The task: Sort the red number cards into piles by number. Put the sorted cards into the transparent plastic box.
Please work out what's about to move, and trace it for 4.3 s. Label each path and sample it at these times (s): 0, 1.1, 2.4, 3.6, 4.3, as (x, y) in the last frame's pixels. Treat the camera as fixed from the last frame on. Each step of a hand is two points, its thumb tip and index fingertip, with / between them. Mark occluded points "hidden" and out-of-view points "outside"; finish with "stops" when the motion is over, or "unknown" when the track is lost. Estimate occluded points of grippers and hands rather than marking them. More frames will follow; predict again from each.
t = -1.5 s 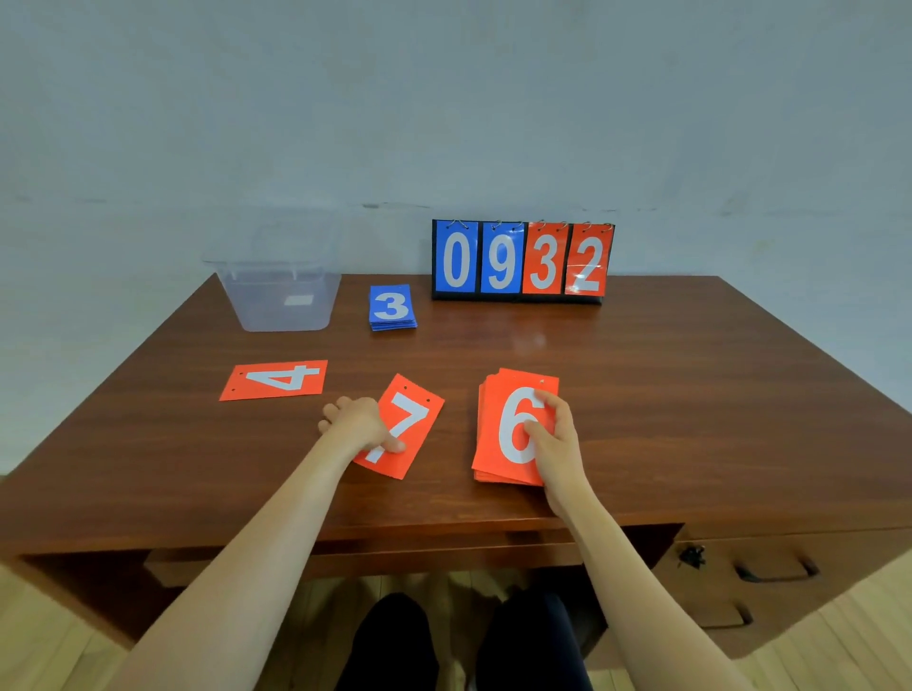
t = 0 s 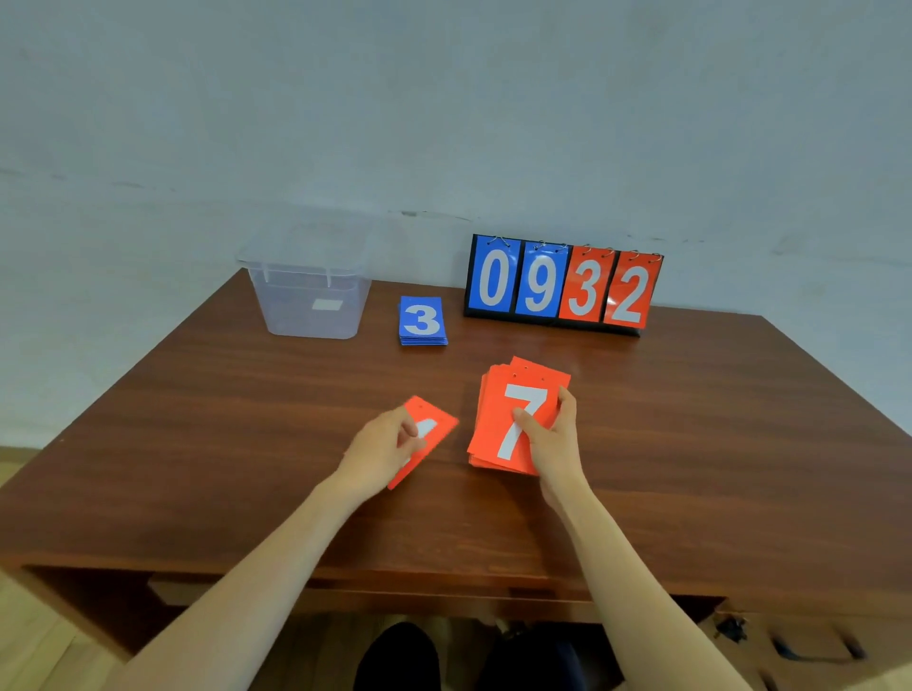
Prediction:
stack of red number cards: (517, 419) (547, 449) (512, 450) (397, 204) (328, 223)
red number 4 card: (415, 439) (559, 471) hidden hidden hidden
left hand: (420, 439)/(412, 437) (556, 443)/(520, 415) (482, 404)/(476, 410) (389, 159)/(370, 145) (314, 181)/(294, 154)
right hand: (518, 404)/(554, 384) (593, 438)/(597, 415) (575, 404)/(559, 418) (438, 150)/(431, 141) (339, 210)/(328, 159)

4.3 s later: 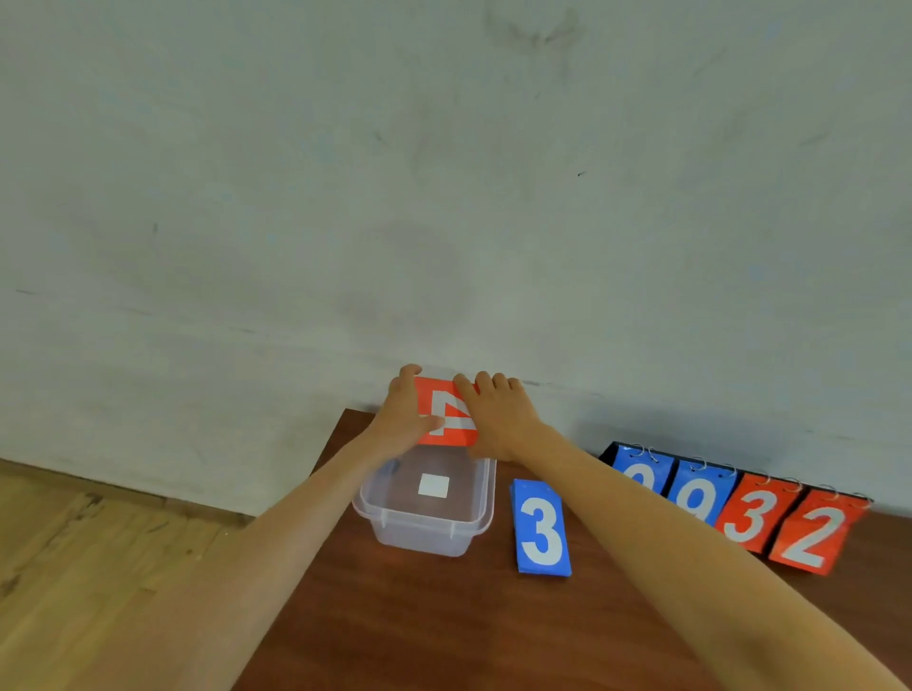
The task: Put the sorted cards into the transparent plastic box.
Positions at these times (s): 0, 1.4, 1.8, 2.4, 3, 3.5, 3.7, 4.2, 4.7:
stack of red number cards: (445, 412) (434, 452) (441, 446) stops
stack of blue number cards: (540, 529) (540, 529) (540, 529) (541, 523) (536, 528) (547, 530) (575, 518) (495, 432) (438, 464)
left hand: (445, 418)/(422, 370) (409, 460)/(409, 468) (464, 438)/(463, 424) (529, 531)/(529, 508) (525, 549)/(522, 521) (537, 577)/(537, 530) (555, 532)/(554, 498) (489, 424)/(496, 399) (412, 435)/(419, 428)
right hand: (469, 447)/(458, 374) (450, 454)/(442, 435) (508, 442)/(511, 426) (586, 538)/(591, 527) (552, 527)/(567, 530) (557, 540)/(567, 525) (590, 528)/(595, 508) (519, 435)/(511, 406) (437, 445)/(435, 436)

